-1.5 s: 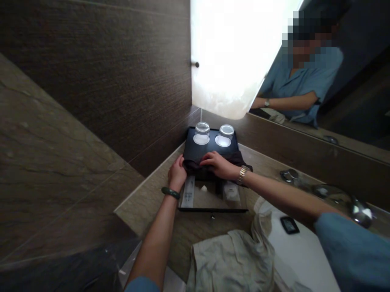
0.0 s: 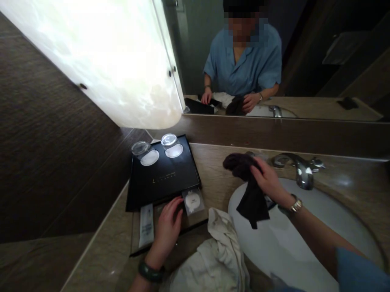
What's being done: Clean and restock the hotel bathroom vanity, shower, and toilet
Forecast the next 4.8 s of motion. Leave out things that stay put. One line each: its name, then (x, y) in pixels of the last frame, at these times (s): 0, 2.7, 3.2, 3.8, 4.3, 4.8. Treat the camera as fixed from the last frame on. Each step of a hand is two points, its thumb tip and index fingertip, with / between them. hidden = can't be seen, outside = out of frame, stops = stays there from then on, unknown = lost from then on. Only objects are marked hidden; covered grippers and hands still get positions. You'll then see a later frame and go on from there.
dark cleaning cloth: (249, 183) (281, 146) (291, 169) (374, 145) (337, 176) (332, 181)
right hand: (251, 168)/(245, 160) (286, 149)/(283, 154) (278, 153)/(283, 162) (378, 150)/(359, 145) (346, 176)/(339, 165) (320, 186)/(305, 177)

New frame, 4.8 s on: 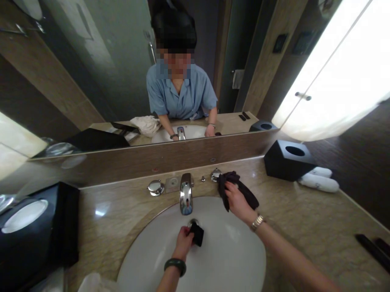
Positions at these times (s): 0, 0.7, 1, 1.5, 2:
dark cleaning cloth: (235, 189) (247, 186) (232, 206) (244, 230) (267, 254)
black square soap dish: (196, 234) (194, 252) (204, 235) (242, 234) (230, 188)
left hand: (193, 233)/(192, 231) (186, 235)/(191, 233) (192, 220)/(199, 215) (232, 216)/(234, 214) (224, 183)/(226, 178)
right hand: (227, 197)/(217, 192) (249, 175)/(243, 171) (227, 201)/(221, 200) (247, 217)/(241, 217) (277, 242)/(263, 238)

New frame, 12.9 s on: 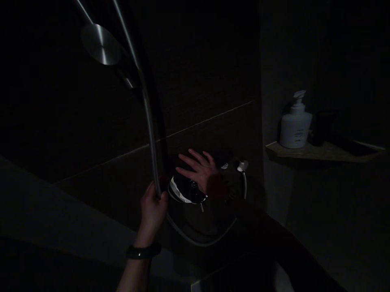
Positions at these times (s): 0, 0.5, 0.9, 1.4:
dark cleaning cloth: (194, 169) (227, 207) (213, 225) (184, 203)
right hand: (195, 173)/(176, 169) (220, 212)/(221, 197) (209, 211)/(214, 196) (190, 215)/(184, 199)

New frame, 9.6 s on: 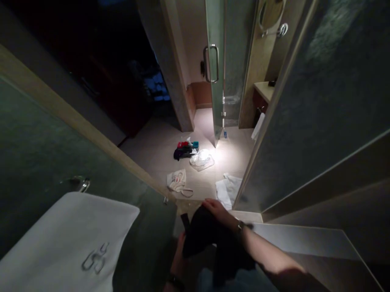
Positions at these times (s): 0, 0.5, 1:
dark cleaning cloth: (207, 231) (200, 165) (212, 138)
small black toiletry tube: hidden (158, 176) (192, 120)
right hand: (200, 201)/(204, 210) (197, 152)/(199, 159) (214, 130)/(213, 132)

